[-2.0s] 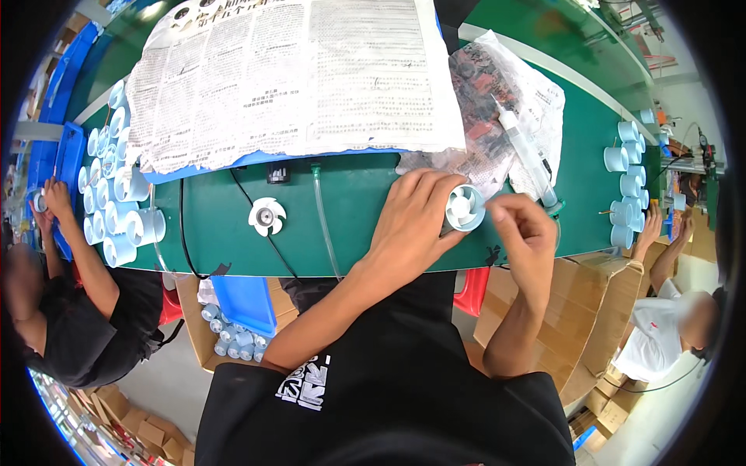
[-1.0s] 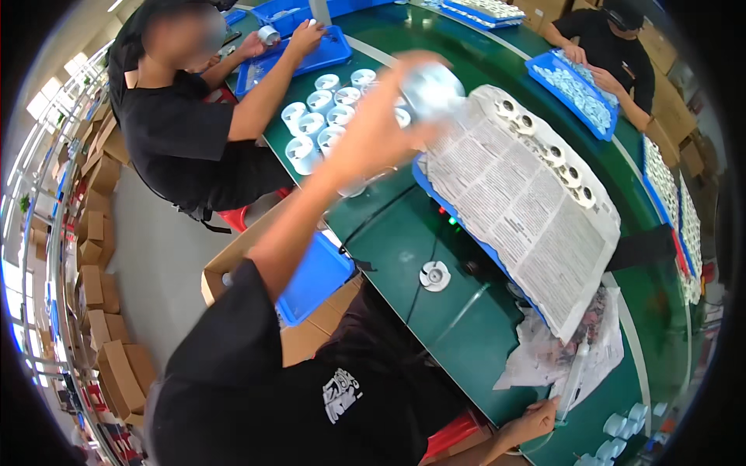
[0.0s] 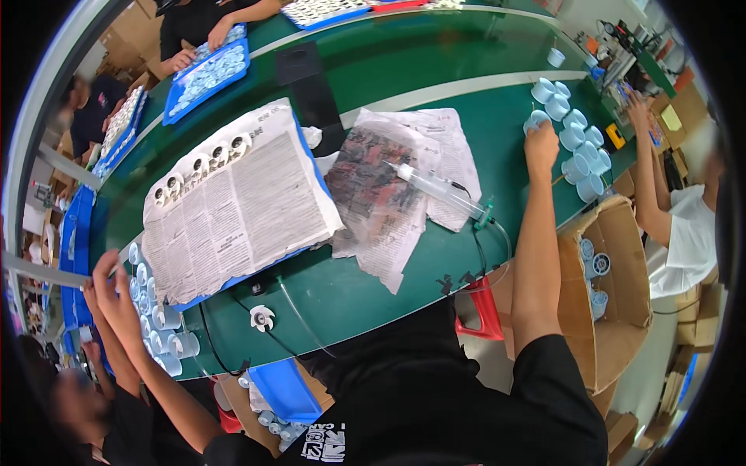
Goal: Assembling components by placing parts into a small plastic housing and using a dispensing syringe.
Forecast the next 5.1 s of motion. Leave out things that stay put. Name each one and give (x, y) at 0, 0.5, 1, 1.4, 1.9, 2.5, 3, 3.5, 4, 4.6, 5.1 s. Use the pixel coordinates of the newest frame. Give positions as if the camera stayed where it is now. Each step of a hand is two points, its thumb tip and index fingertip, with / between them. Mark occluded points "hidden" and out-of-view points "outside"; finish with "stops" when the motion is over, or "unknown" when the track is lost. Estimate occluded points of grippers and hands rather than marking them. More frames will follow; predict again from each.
light blue plastic housing: (536, 122) (421, 231) (442, 178) (465, 231) (409, 304) (375, 266) stops
clear dispensing syringe: (441, 191) (441, 191) (452, 195) (462, 199) (474, 203) (457, 248) (451, 246) (446, 249) (450, 247) (455, 182) (449, 194)
left hand: (118, 271)/(114, 258) (441, 251)/(410, 211) (459, 194)/(425, 166) (485, 251)/(451, 209) (426, 317)/(402, 271) (395, 282)/(372, 246) (395, 283)/(372, 247) (394, 282)/(373, 248) (398, 281)/(376, 245) (404, 277)/(376, 246) (405, 277)/(376, 243)
right hand: (529, 128)/(540, 125) (463, 236)/(460, 210) (472, 207)/(454, 200) (488, 223)/(468, 205) (494, 202)/(465, 179) (446, 248)/(442, 226) (437, 245)/(437, 224) (435, 249)/(436, 225) (443, 247)/(441, 224) (481, 190)/(460, 190) (383, 202)/(378, 209)

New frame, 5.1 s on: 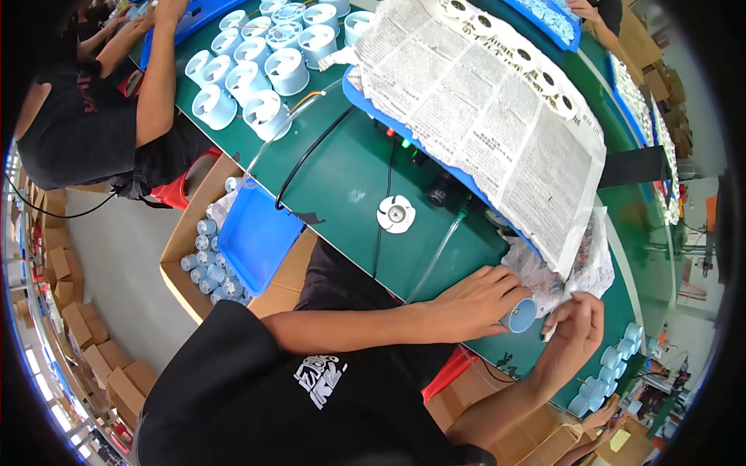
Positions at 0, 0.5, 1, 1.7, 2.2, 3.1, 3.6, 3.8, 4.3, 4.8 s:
light blue plastic housing: (520, 315) (516, 312) (500, 318) (498, 315) (505, 318) outside hidden hidden hidden outside
light blue plastic housing: (611, 358) (611, 358) (611, 358) (611, 358) (611, 358) (611, 358) (611, 358) (613, 355) (587, 319) (581, 326)
white fan impeller: (567, 104) hidden hidden (522, 316) (516, 314) outside hidden hidden hidden outside
left hand: (500, 331)/(526, 294) (502, 328)/(525, 295) (494, 325)/(516, 291) (492, 327)/(524, 296) (500, 328)/(519, 302) outside outside outside (532, 287)/(538, 252) (573, 349)/(584, 310)
right hand: (586, 303)/(574, 297) (539, 95)/(538, 88) (552, 265)/(561, 257) (539, 335)/(542, 326) (537, 346)/(510, 362) (525, 330)/(501, 342) (581, 345)/(569, 345) (613, 343)/(610, 345) (583, 343)/(583, 336) (541, 361)/(543, 335)

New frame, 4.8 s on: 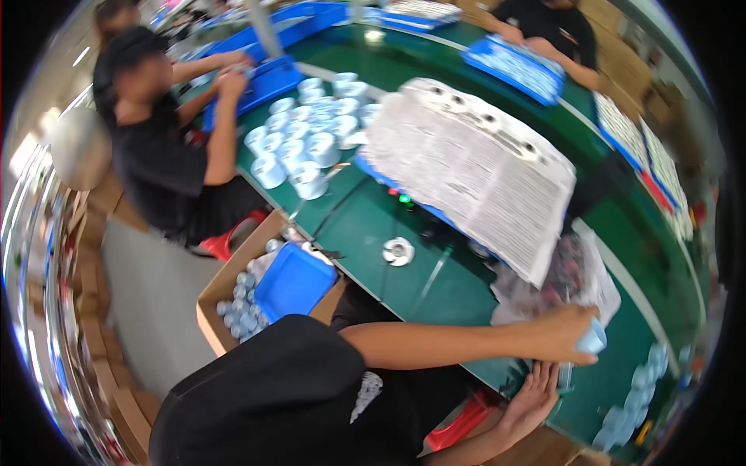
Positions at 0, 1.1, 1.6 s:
light blue plastic housing: (591, 338) (503, 334) (506, 339)
left hand: (585, 361)/(591, 322) (492, 350)/(514, 314) (492, 352)/(517, 320)

